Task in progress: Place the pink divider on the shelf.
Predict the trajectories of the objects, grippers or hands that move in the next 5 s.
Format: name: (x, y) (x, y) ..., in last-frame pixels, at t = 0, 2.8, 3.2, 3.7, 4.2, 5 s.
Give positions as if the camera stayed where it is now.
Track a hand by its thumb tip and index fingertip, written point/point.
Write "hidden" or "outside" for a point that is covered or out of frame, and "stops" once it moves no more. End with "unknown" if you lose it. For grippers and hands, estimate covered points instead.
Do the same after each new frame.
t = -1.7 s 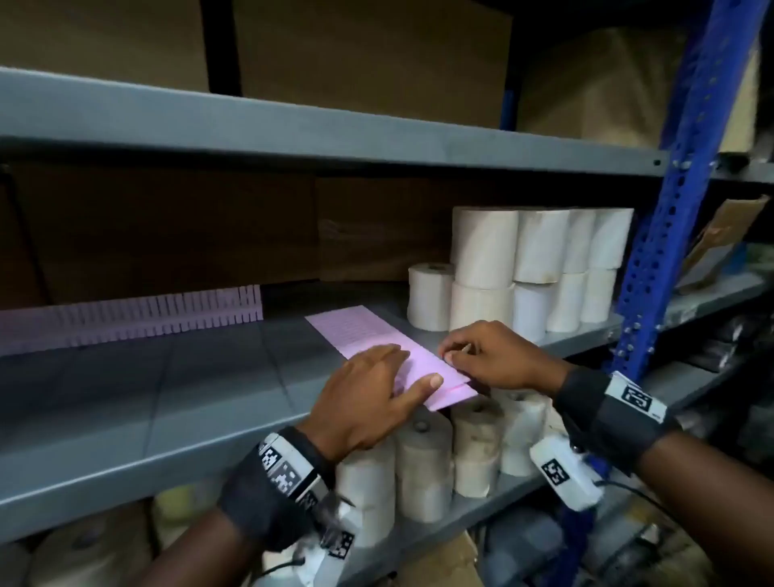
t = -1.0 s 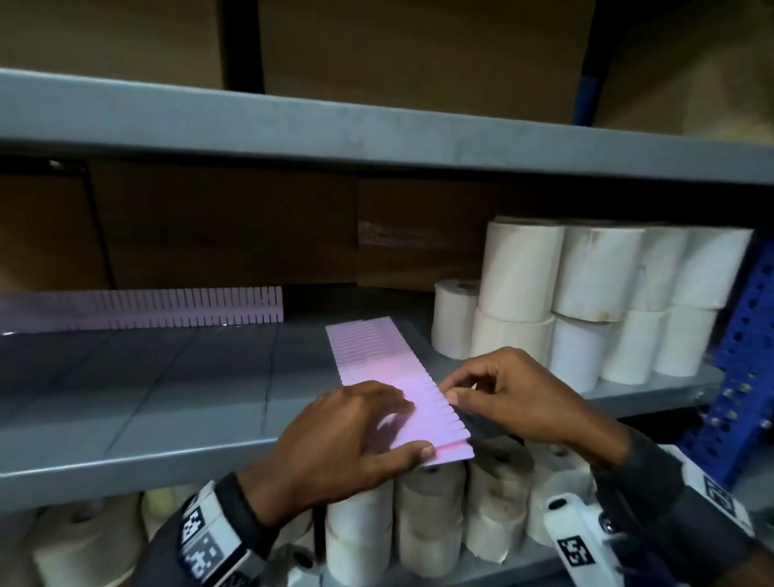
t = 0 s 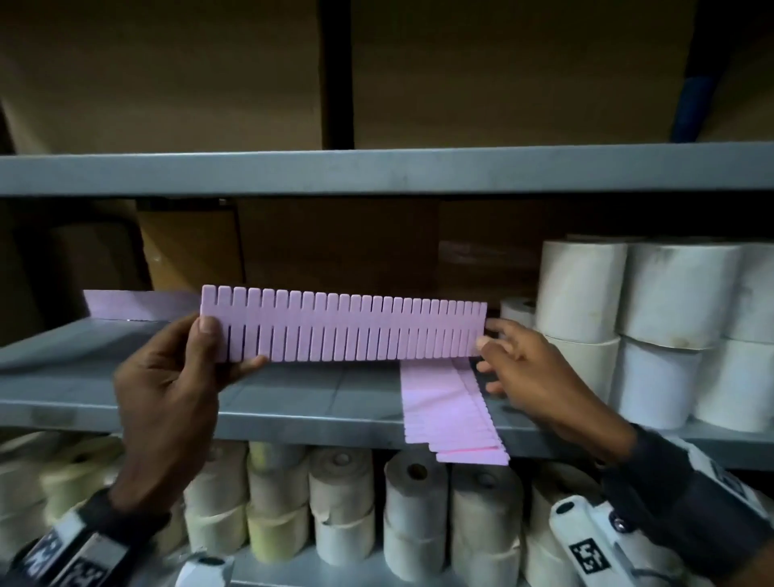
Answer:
pink slotted divider strip: (345, 327) (13, 326) (21, 343) (35, 365) (37, 354) (37, 355)
right hand: (475, 338)/(475, 317) (82, 254)/(84, 261) (84, 269)/(85, 277) (88, 287)/(92, 286) (82, 288)/(85, 287) (82, 288)/(87, 287)

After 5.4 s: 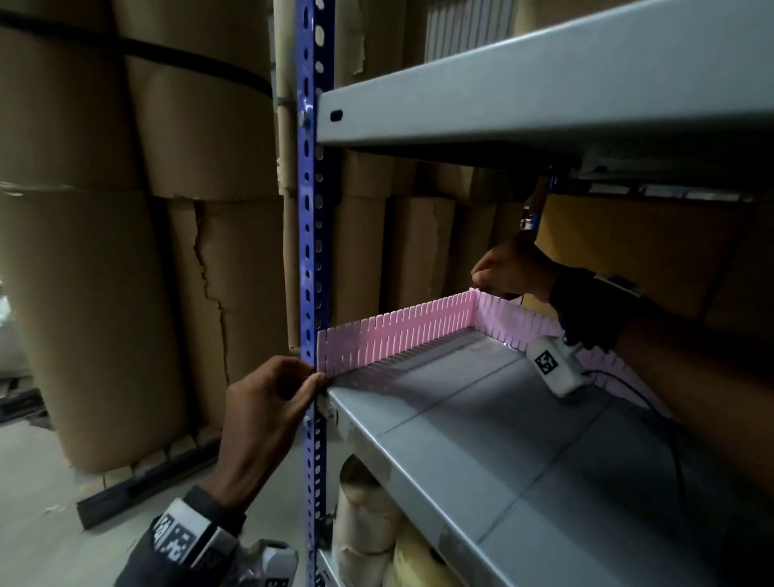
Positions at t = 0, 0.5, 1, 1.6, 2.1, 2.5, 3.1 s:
pink slotted divider strip: (402, 330) (437, 308) stops
left hand: (319, 389)/(316, 372) (323, 425)/(318, 399) outside unknown
right hand: (476, 278)/(491, 296) (509, 328)/(533, 343) unknown

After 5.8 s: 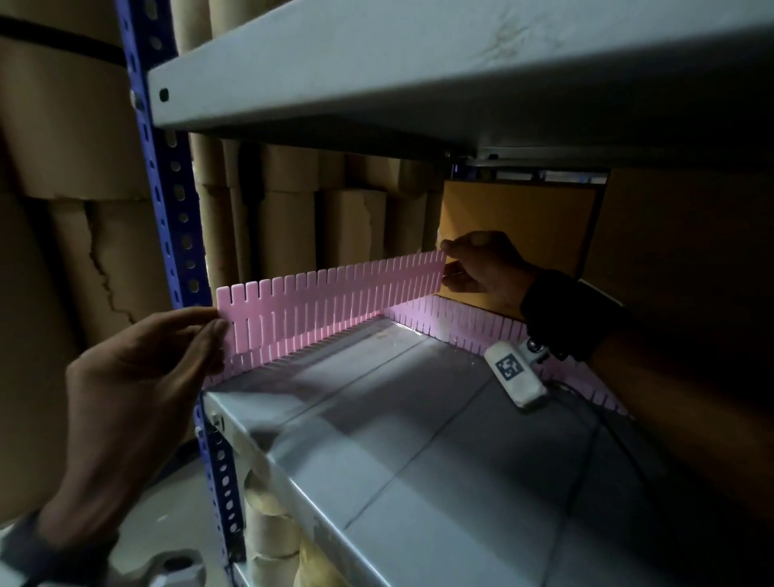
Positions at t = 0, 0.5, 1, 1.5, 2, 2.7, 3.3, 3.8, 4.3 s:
pink slotted divider strip: (339, 299) (340, 317) (348, 342) (358, 350) (350, 352) (357, 352) (363, 345) stops
right hand: (442, 243)/(445, 255) (434, 266)/(438, 276) (431, 291)/(448, 302) (427, 285)/(444, 294) (426, 289)/(436, 291) (441, 275)/(452, 284) (673, 524)/(711, 546) unknown

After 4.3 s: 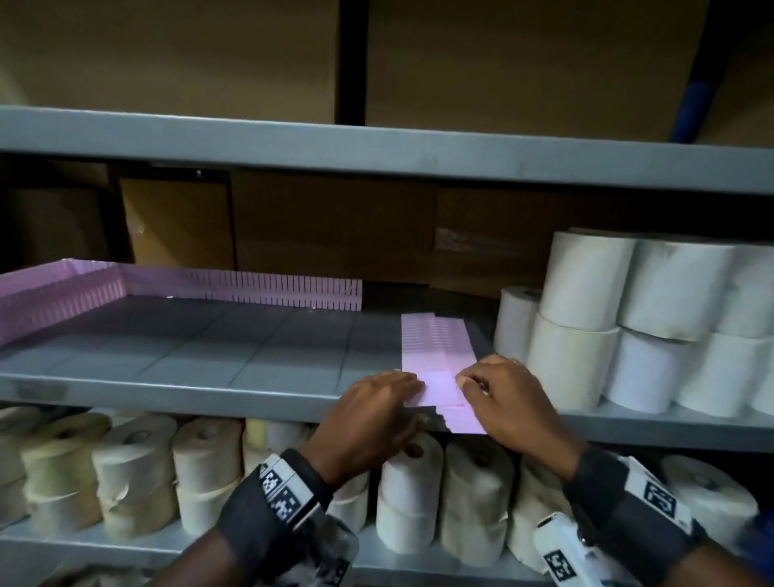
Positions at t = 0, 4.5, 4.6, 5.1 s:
pink slotted divider strip: (429, 359) (104, 319) (104, 320) (115, 321)
left hand: (425, 417)/(424, 384) (21, 346)/(11, 331) (24, 349)/(13, 329) (39, 354)/(35, 344)
right hand: (466, 379)/(461, 393) (176, 269)/(190, 272) (175, 267)/(188, 268) (169, 262)/(177, 262)

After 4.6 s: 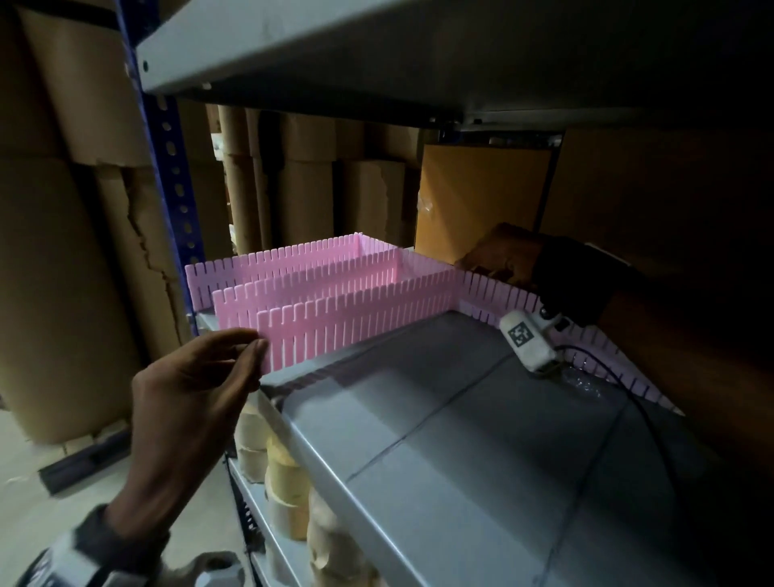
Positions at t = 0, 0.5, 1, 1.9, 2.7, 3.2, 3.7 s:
pink slotted divider strip: (365, 313) (375, 318) (375, 319) (381, 320) (391, 313) stops
left hand: (265, 363)/(263, 333) (269, 383)/(272, 363) (272, 405)/(274, 391) (261, 404)/(267, 385) unknown
right hand: (453, 268)/(467, 272) (447, 259)/(456, 261) (447, 264)/(459, 264) (494, 255)/(507, 258) unknown

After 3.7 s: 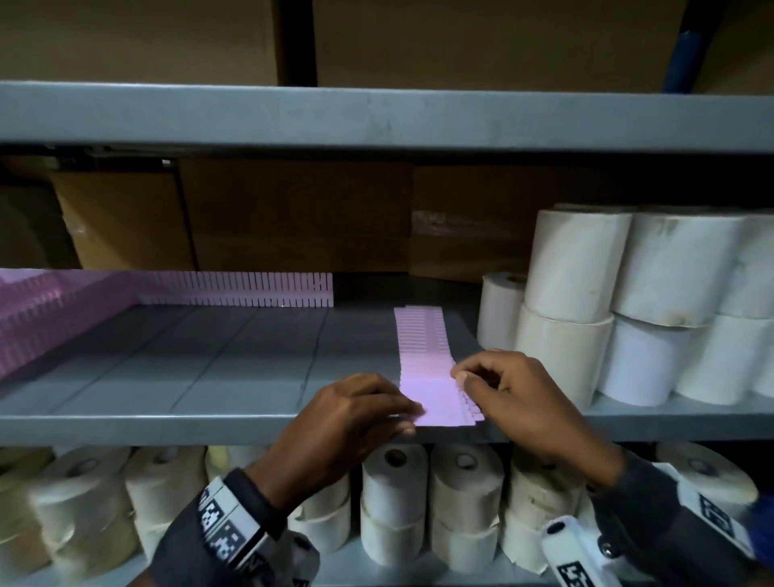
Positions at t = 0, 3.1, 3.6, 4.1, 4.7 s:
pink slotted divider strip: (428, 366) (104, 291) (103, 301) (109, 321) (93, 317)
right hand: (463, 375)/(452, 378) (184, 228)/(185, 232) (182, 240)/(185, 243) (192, 268)/(200, 270) (187, 265)/(200, 269)

